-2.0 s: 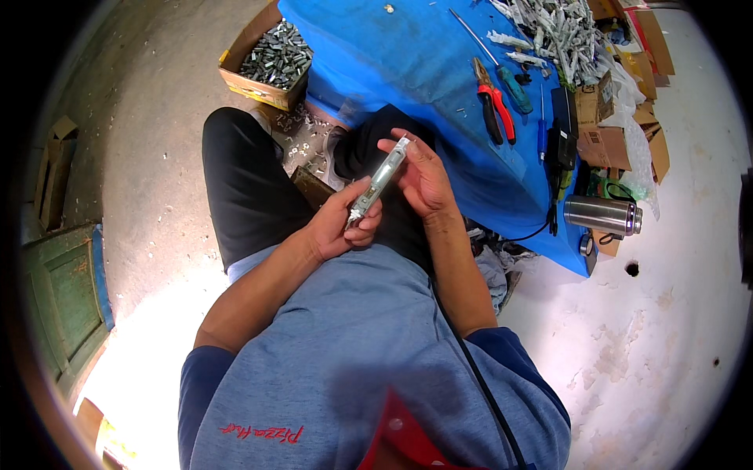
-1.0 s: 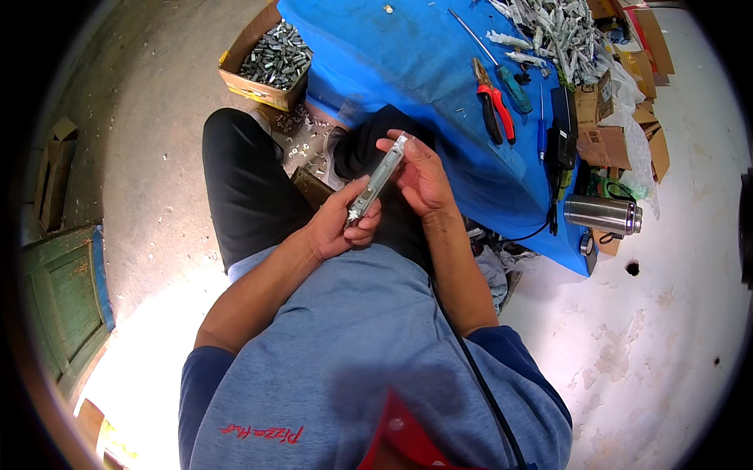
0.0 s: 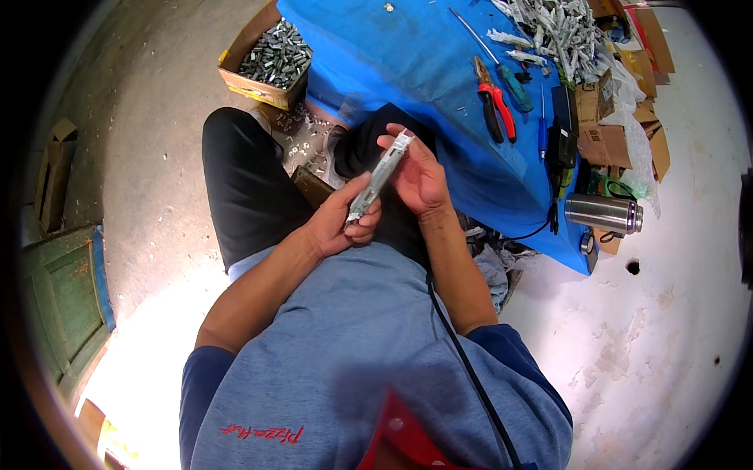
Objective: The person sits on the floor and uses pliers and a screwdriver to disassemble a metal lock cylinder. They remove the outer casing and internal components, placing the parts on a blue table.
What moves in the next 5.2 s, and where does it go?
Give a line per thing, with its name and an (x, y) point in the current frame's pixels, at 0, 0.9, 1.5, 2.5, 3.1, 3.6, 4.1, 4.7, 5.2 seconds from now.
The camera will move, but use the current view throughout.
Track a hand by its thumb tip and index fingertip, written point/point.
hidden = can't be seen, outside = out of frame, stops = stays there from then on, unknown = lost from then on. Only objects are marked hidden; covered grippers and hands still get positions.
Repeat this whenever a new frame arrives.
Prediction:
right hand: (416, 140)/(394, 128) (415, 146)/(389, 126) (409, 146)/(388, 129) (398, 139)/(392, 146) (399, 138)/(390, 147) (396, 139)/(390, 147) (398, 139)/(391, 147) (400, 139)/(387, 142) (401, 139)/(386, 143)

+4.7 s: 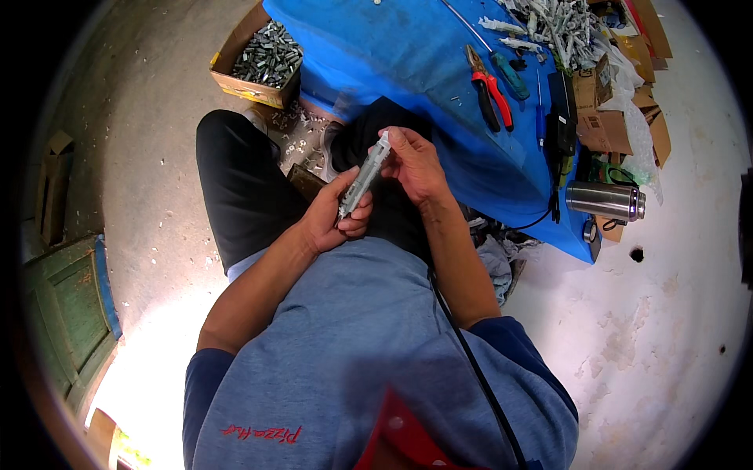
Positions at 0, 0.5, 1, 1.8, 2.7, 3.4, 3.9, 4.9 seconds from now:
long white and metal lock part: (365, 176) (365, 175) (365, 172) (391, 149) (415, 107) (408, 74) (416, 60) (416, 59)
left hand: (353, 169)/(361, 203) (354, 169)/(361, 203) (352, 168)/(360, 201) (348, 165)/(363, 203) (403, 78)/(399, 106) (404, 66)/(393, 90) (393, 73)/(378, 92) (392, 73)/(381, 92)
right hand: (394, 132)/(381, 136) (395, 132)/(380, 137) (365, 175)/(358, 174) (400, 151)/(385, 129) (442, 114)/(429, 95) (420, 75)/(411, 60) (505, 69)/(508, 52) (503, 79)/(513, 72)

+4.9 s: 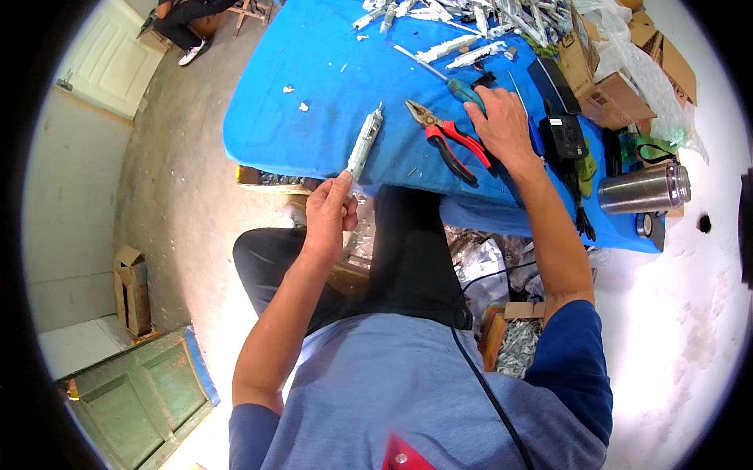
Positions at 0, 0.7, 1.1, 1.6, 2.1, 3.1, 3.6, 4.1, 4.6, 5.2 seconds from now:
teal-handled screwdriver: (451, 82) (483, 153) (456, 218) (451, 221) (461, 220) (461, 207) (457, 199) (463, 198) (472, 195) (468, 202)
left hand: (345, 173)/(348, 191) (340, 172)/(347, 191) (350, 174)/(353, 193) (359, 175)/(358, 197) (361, 175)/(359, 198) (360, 175)/(361, 193) (360, 175)/(360, 193) (361, 176)/(360, 196) (372, 182)/(364, 205) (377, 185)/(368, 208)
right hand: (471, 107)/(481, 92) (513, 184)/(510, 164) (487, 244)/(486, 222) (482, 249)/(479, 225) (491, 244)/(489, 222) (488, 238)/(490, 214) (490, 230)/(488, 204) (494, 226)/(492, 203) (499, 223)/(501, 203) (496, 229)/(496, 208)

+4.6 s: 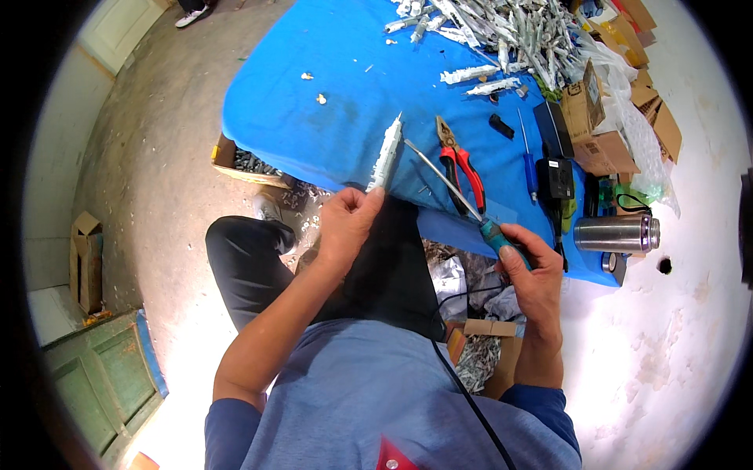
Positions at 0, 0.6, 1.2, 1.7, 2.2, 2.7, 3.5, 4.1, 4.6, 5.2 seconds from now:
long white and metal lock part: (386, 157) (387, 159) (386, 157) (386, 157) (386, 157) (384, 158) (377, 155) (374, 157) (374, 165) (393, 178)
teal-handled screwdriver: (482, 222) (478, 228) (475, 227) (473, 226) (475, 226) (472, 225) (463, 225) (462, 213) (409, 180) (428, 172)
right hand: (502, 250)/(503, 231) (497, 255)/(498, 236) (496, 254)/(497, 236) (494, 254)/(496, 234) (495, 255)/(496, 235) (492, 256)/(493, 235) (483, 257)/(484, 235) (479, 242)/(481, 219) (403, 211)/(400, 205) (412, 210)/(419, 199)

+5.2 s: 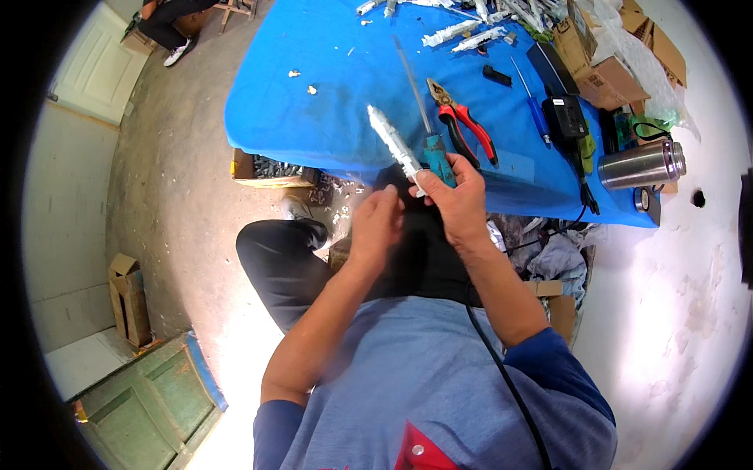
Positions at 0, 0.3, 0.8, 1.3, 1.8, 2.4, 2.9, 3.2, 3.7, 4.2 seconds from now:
long white and metal lock part: (397, 147) (406, 192) (420, 200) (401, 151) (406, 140) (409, 138) (404, 134) (403, 136) (404, 134) (396, 129)
teal-handled screwdriver: (429, 134) (430, 153) (421, 148) (435, 71) (500, 209) (495, 215) (491, 212) (498, 200) (501, 183) (498, 165)
left hand: (389, 187)/(397, 205) (342, 182)/(356, 202) (375, 195)/(382, 215) (374, 166)/(383, 195) (381, 159)/(386, 185) (388, 158)/(392, 183) (396, 162)/(393, 185) (399, 163)/(391, 187) (400, 161)/(391, 185) (397, 157)/(394, 184)
right hand: (421, 173)/(428, 163) (449, 190)/(445, 177) (450, 184)/(441, 170) (442, 108)/(451, 98) (520, 243)/(518, 207) (517, 246)/(511, 213) (515, 247)/(504, 214) (525, 233)/(510, 198) (535, 214)/(516, 182) (534, 192)/(511, 161)

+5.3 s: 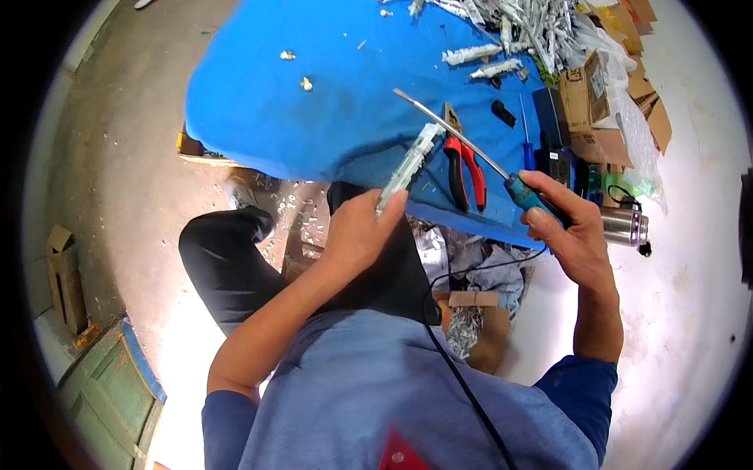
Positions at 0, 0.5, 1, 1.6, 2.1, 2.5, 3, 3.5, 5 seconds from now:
long white and metal lock part: (409, 166) (406, 158) (398, 152) (385, 154) (386, 153) (385, 153) (385, 152) (397, 154) (411, 162)
teal-handled screwdriver: (508, 179) (509, 248) (513, 231) (507, 235) (498, 243) (492, 241) (491, 230) (490, 238) (504, 242)
left hand: (402, 195)/(381, 217) (397, 188)/(385, 216) (373, 174)/(375, 215) (359, 170)/(373, 214) (358, 172)/(374, 213) unknown
right hand: (532, 216)/(525, 182) (532, 277)/(525, 247) (532, 262)/(528, 233) (525, 263)/(520, 237) (516, 269)/(512, 243) (511, 268)/(507, 240) (509, 259)/(505, 233) (508, 264)/(504, 239) (516, 268)/(518, 244)

